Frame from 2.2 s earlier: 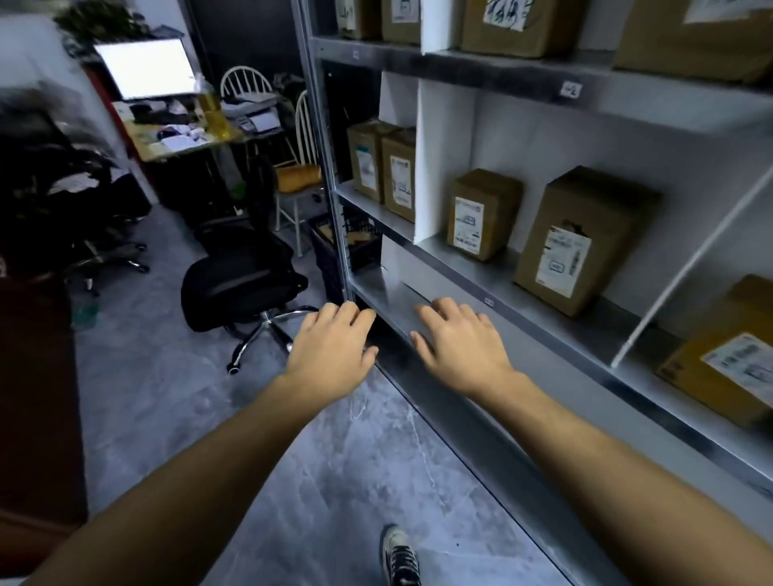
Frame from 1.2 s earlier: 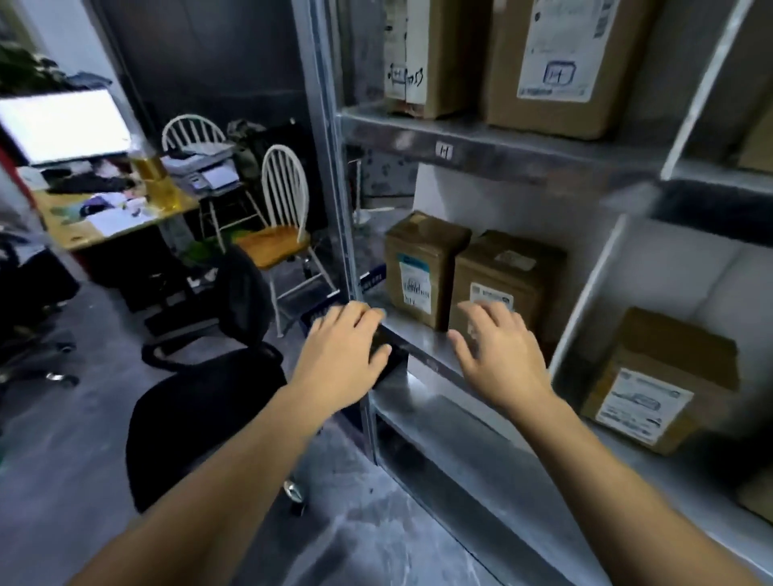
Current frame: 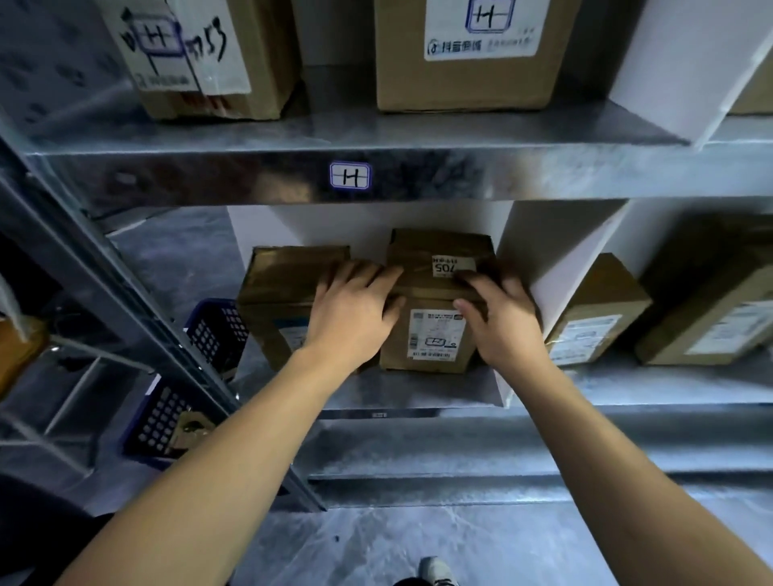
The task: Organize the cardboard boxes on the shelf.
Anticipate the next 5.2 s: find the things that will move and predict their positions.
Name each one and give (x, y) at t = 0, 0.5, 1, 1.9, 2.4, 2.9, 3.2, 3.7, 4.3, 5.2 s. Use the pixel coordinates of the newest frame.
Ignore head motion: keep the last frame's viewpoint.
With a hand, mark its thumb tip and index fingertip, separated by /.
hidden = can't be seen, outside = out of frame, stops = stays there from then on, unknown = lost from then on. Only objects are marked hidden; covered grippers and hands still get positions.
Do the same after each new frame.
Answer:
brown box with 705 sticker: (435, 302) (441, 310) (436, 311) (445, 318) stops
brown box with teal-striped label: (285, 300) (285, 300) (285, 300) (312, 311) (306, 313) (283, 316) stops
left hand: (399, 295)/(395, 263) (408, 300)/(402, 275) (390, 297)/(385, 265) (277, 305)/(276, 279) (271, 314)/(268, 288) (358, 340)/(355, 298) (537, 406)/(538, 355) (664, 390)/(653, 341) (599, 309)/(584, 276) (613, 302)/(596, 268)
right hand: (460, 303)/(461, 274) (470, 309)/(473, 283) (438, 301)/(448, 271) (321, 306)/(320, 282) (312, 319)/(316, 284) (428, 373)/(429, 334) (622, 438)/(623, 394) (762, 422)/(755, 378) (644, 307)/(638, 273) (649, 306)/(643, 283)

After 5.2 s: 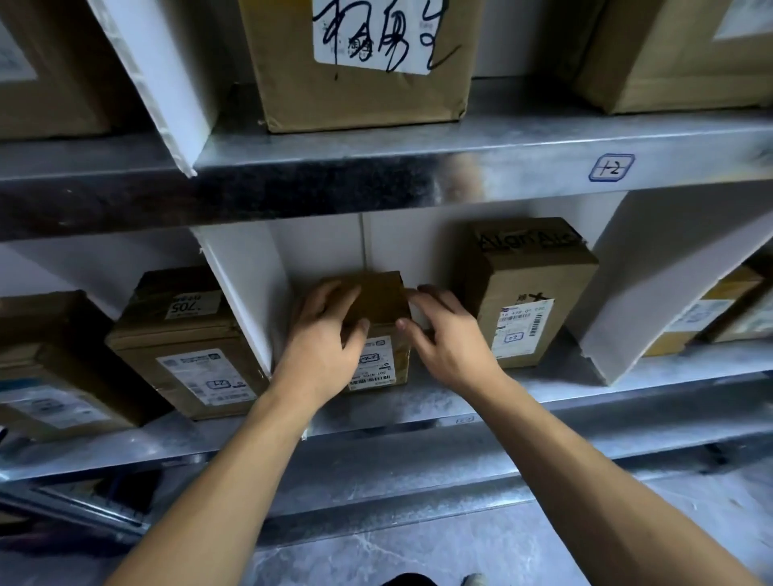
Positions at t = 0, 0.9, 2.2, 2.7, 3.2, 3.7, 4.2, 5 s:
small brown box with white label: (374, 329) (338, 332) stops
tall brown box with black lettering on top: (525, 291) (507, 297) (540, 296) (551, 302) stops
small orange-brown box: (703, 312) (703, 312) (703, 312) (703, 312) (703, 312) (703, 312) (688, 294) (717, 297)
left hand: (364, 319)/(355, 285) (513, 279)/(504, 243) (549, 299)/(532, 258) (597, 316)/(576, 272) (742, 414)/(719, 364) outside/(755, 276) (705, 296)/(681, 262) (772, 275)/(750, 242)
right hand: (401, 321)/(404, 296) (575, 268)/(578, 237) (590, 289)/(580, 249) (644, 324)/(633, 285) outside outside (724, 292)/(707, 265) outside

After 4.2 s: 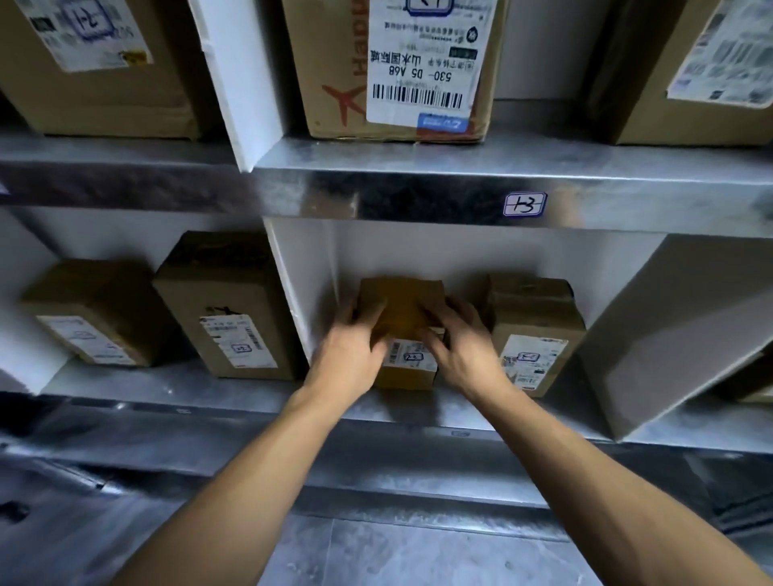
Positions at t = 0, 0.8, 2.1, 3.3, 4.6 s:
small orange-brown box: (403, 331) (409, 337) (382, 338) stops
taped brown box with torn label: (534, 332) (534, 332) (549, 347) stops
tiny brown box with scribbled label: (717, 371) (717, 371) (717, 371) (717, 371) outside
left hand: (389, 334)/(383, 295) (415, 321)/(414, 283) (542, 348)/(540, 313) (590, 433)/(579, 385) (732, 370)/(713, 326)
right hand: (423, 335)/(424, 304) (472, 340)/(477, 312) (584, 343)/(578, 319) (688, 452)/(682, 419) (770, 370)/(754, 337)

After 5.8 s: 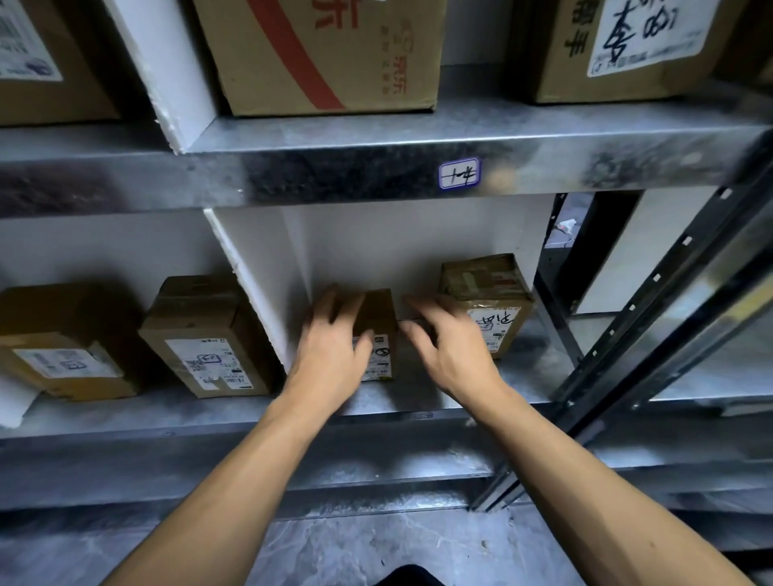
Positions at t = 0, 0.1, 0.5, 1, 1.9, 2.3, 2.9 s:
small taped box with handwritten label: (488, 302) (488, 302) (478, 310) (474, 307) (503, 320) (503, 318) (493, 321)
left hand: (368, 331)/(359, 292) (383, 322)/(377, 285) (464, 316)/(460, 273) (462, 313)/(459, 281) (480, 310)/(480, 272) (471, 318)/(469, 279) (488, 333)/(482, 293)
right hand: (407, 325)/(406, 304) (426, 318)/(429, 297) (512, 298)/(516, 271) (508, 302)/(508, 279) (528, 301)/(533, 279) (525, 289)/(532, 274) (519, 307)/(515, 296)

